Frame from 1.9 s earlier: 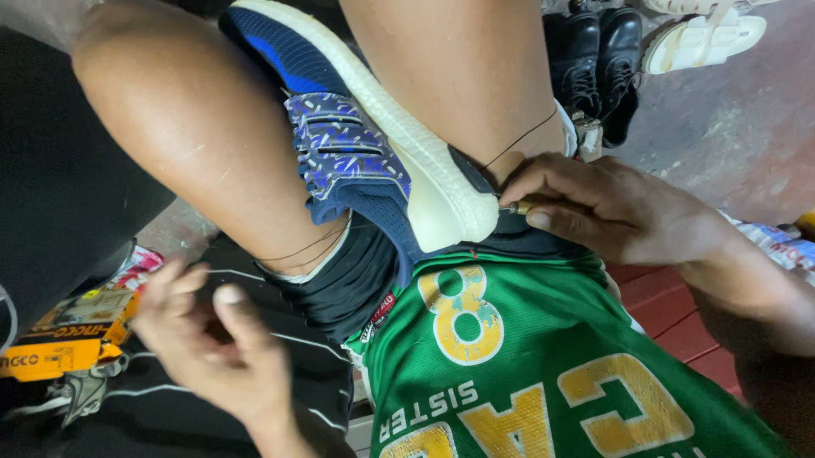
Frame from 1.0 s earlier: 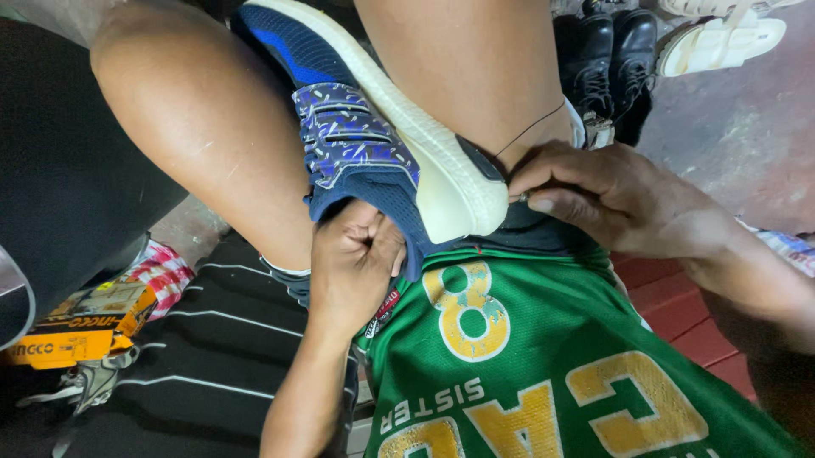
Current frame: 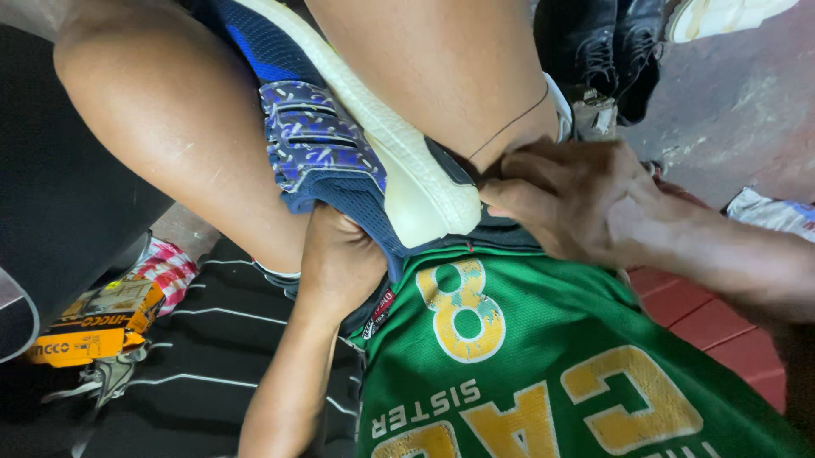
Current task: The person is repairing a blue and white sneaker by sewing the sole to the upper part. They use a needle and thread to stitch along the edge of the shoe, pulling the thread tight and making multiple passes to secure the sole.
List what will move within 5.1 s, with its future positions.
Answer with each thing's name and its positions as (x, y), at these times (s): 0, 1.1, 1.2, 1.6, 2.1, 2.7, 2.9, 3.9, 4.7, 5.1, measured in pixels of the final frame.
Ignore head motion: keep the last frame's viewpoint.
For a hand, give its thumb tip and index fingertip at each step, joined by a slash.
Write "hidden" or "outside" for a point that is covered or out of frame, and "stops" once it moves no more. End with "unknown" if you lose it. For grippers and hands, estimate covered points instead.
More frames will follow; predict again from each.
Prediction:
blue and white sneaker: (344, 127) (366, 132) (368, 133) (348, 140) (335, 131) (358, 123) (354, 125) (336, 137) (348, 135) (355, 132)
wooden-handled stitching awl: hidden (516, 198) (530, 194) (522, 203) (511, 217) (496, 236) (495, 240) hidden (567, 226) (517, 214)
black sewing thread: (512, 122) (520, 127) (521, 128) (510, 124) (488, 120) (533, 113) (536, 122) (515, 175) (556, 145) (504, 215)
left hand: (411, 214)/(418, 207) (407, 220)/(417, 218) (410, 218)/(418, 212) (380, 239)/(378, 224) (528, 257)/(509, 219) (413, 232)/(394, 184) (377, 233)/(352, 180) (510, 275)/(481, 161) (379, 264)/(391, 243) (362, 238)/(373, 217)
right hand: (514, 203)/(492, 186) (487, 219)/(525, 192) (498, 218)/(545, 187) (573, 170)/(619, 162) (546, 205)/(595, 184) (477, 240)/(475, 205) (464, 249)/(466, 236) (619, 115)/(622, 101) (568, 209)/(518, 183) (464, 273)/(474, 162)

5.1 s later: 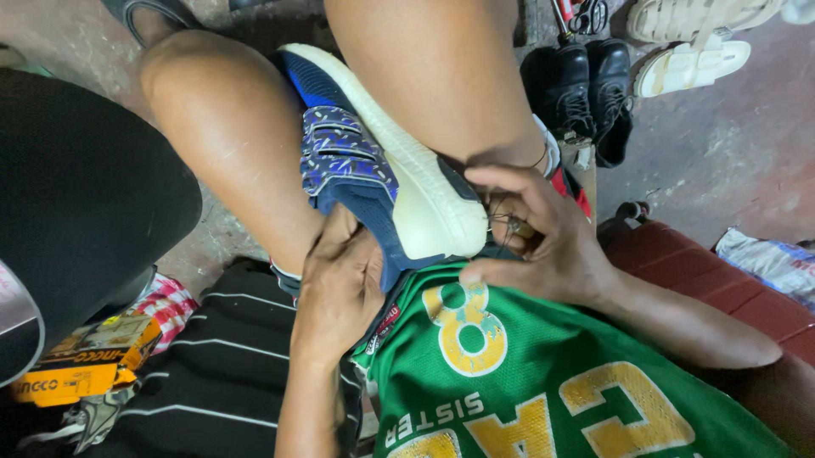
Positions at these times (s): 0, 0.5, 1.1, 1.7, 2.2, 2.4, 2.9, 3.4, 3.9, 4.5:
blue and white sneaker: (376, 155) (385, 148) (375, 156) (380, 152) (375, 161) (376, 159) (373, 161) (385, 167) (342, 152) (342, 152)
wooden-handled stitching awl: (514, 226) (520, 217) (512, 228) (518, 226) (517, 219) (517, 216) (609, 165) (550, 150) (568, 149) (513, 223)
black sewing thread: (503, 223) (329, 270) (315, 256) (541, 161) (541, 161) (541, 161) (556, 200) (512, 170) (516, 173) (600, 157)
left hand: (377, 249)/(388, 230) (338, 258)/(348, 259) (258, 279)/(242, 317) (388, 249)/(389, 216) (394, 244)/(404, 235) (394, 236)/(402, 241) (382, 246)/(402, 213) (407, 248)/(413, 255) (326, 277)/(315, 250) (459, 204)/(477, 204)
right hand: (469, 279)/(476, 182) (474, 260)/(479, 175) (464, 260)/(460, 184) (471, 265)/(469, 173) (519, 290)/(522, 149) (480, 271)/(487, 190) (606, 176)/(593, 193) (532, 180)/(543, 217) (555, 161)/(522, 146) (498, 244)/(497, 197)

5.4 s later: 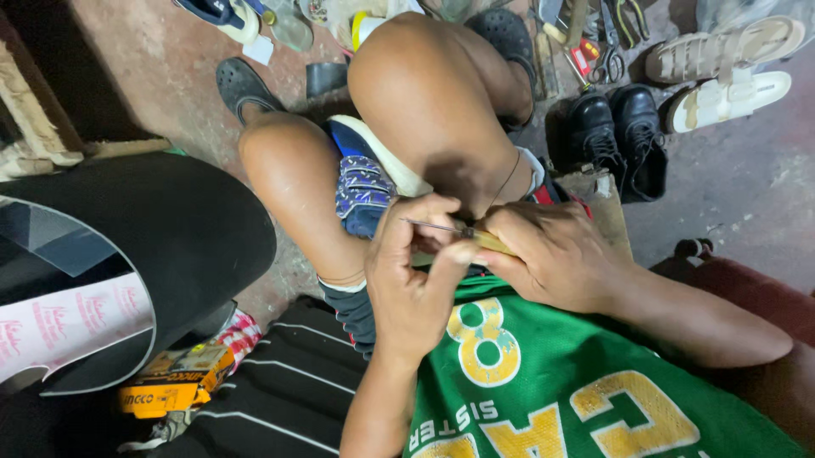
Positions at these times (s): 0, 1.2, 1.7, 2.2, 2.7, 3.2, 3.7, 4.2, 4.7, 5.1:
blue and white sneaker: (372, 178) (391, 186) (310, 189) (317, 189) (346, 174) (362, 164) (377, 142) (381, 141) (376, 151) (377, 158)
wooden-handled stitching awl: (479, 235) (547, 140) (596, 156) (574, 146) (469, 211) (454, 201) (430, 216) (406, 231) (444, 249) (470, 262)
left hand: (459, 228)/(450, 220) (401, 225)/(395, 243) (282, 270)/(303, 222) (303, 265)/(325, 211) (319, 277)/(343, 216) (329, 290)/(352, 208) (349, 255)/(371, 184) (364, 251)/(374, 180) (365, 252)/(370, 182) (414, 253)/(403, 213)
right hand: (476, 258)/(495, 231) (570, 148)/(535, 162) (625, 169)/(583, 168) (599, 139)/(548, 151) (442, 224)/(426, 207) (422, 210)/(425, 198) (470, 183)/(461, 185) (413, 262)/(384, 248) (417, 258)/(383, 240) (473, 253)/(435, 233)

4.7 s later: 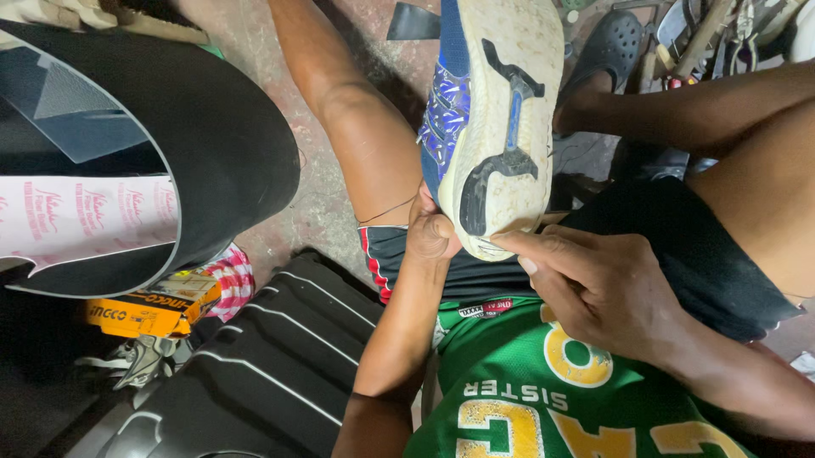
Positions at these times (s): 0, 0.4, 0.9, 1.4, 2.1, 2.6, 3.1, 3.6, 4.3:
blue and white sneaker: (494, 127) (494, 136) (493, 225) (498, 217) (497, 217) (498, 218) (498, 211) (505, 188) (558, 164)
wooden-handled stitching awl: (550, 259) (561, 279) (573, 299) (574, 296) (570, 298) (558, 304) hidden hidden hidden
left hand: (444, 232)/(465, 157) (498, 250)/(494, 204) (545, 316)/(539, 294) (549, 311)/(541, 290) (542, 311)/(530, 292) (543, 310)/(529, 292) (545, 297)/(532, 276) (566, 283)/(542, 254) (589, 298)/(557, 287)
right hand: (533, 262)/(503, 230) (589, 274)/(556, 241) (607, 317)/(583, 294) (592, 301)/(594, 300) (588, 313)/(599, 311) (570, 333)/(583, 316) (560, 295)/(587, 298) (595, 271)/(606, 261) (614, 272)/(605, 275)

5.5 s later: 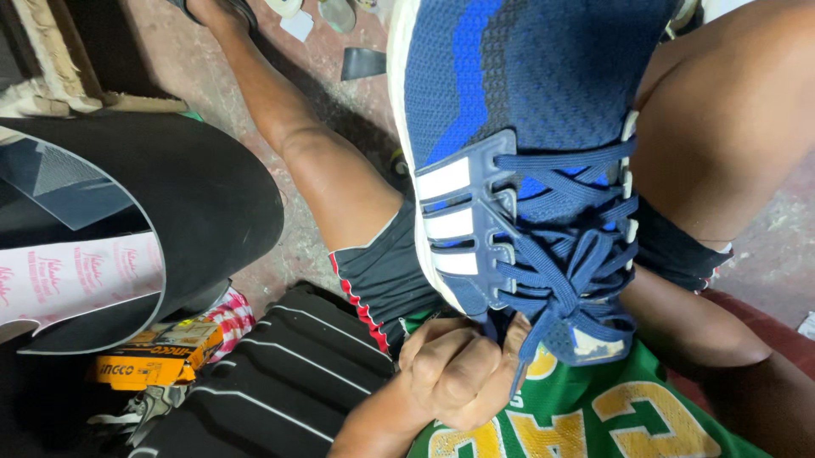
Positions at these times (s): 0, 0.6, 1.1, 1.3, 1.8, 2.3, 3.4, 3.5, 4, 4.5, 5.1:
blue and white sneaker: (522, 172) (499, 164) (456, 234) (451, 243) (449, 250) (447, 240) (458, 238) stops
left hand: (516, 316)/(525, 331) (512, 338)/(513, 327) (465, 298)/(470, 288) (464, 310)/(467, 298) (459, 321)/(465, 293) (461, 318)/(466, 295) (445, 304)/(455, 305) (448, 297)/(458, 300) (461, 307)/(466, 320) (472, 303)/(477, 317) (469, 315)/(477, 327)
right hand: (525, 232)/(514, 231) (517, 237)/(504, 232) (544, 285)/(536, 288) (556, 296)/(555, 291) (556, 305)/(556, 286) (545, 305)/(544, 284) (547, 306)/(541, 298) (546, 308)/(539, 301) (543, 303)/(541, 293) (549, 299)/(548, 280) (550, 325)/(557, 295)

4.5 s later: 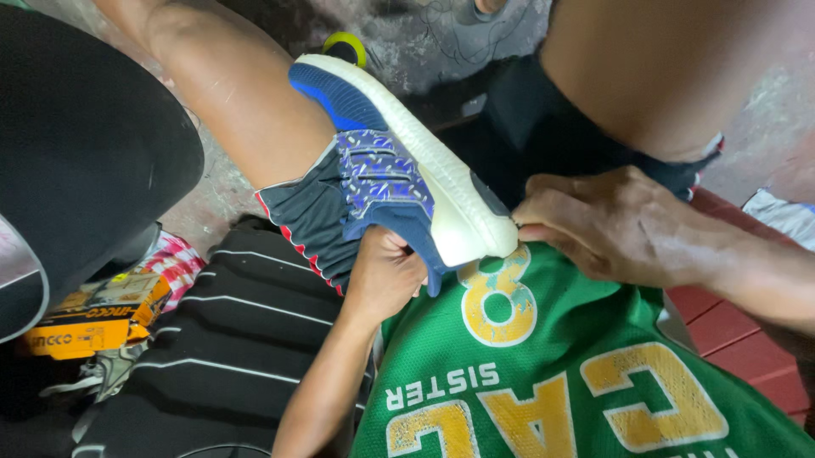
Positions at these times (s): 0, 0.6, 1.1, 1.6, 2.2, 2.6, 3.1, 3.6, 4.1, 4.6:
blue and white sneaker: (405, 168) (406, 167) (403, 170) (412, 154) (414, 182) (412, 170) (400, 163) (400, 153) (406, 156) (406, 161)
black sewing thread: hidden (553, 107) (514, 117) (539, 96) (525, 131) (538, 121) (525, 118) (547, 120) (550, 120) (541, 122)
left hand: (434, 242)/(441, 259) (431, 255)/(442, 269) (432, 256)/(447, 265) (437, 252)/(450, 260) (448, 255)/(459, 257) (436, 260)/(441, 245) (549, 277)/(531, 234) (508, 247)/(514, 224) (456, 282)/(453, 238) (439, 282)/(439, 231)
right hand: (525, 238)/(524, 215) (526, 265)/(535, 228) (507, 248)/(553, 224) (536, 251)/(547, 210) (523, 258)/(582, 232) (588, 214)/(631, 203) (560, 239)/(609, 214) (544, 262)/(536, 243) (506, 264)/(504, 253) (508, 256)/(502, 244)

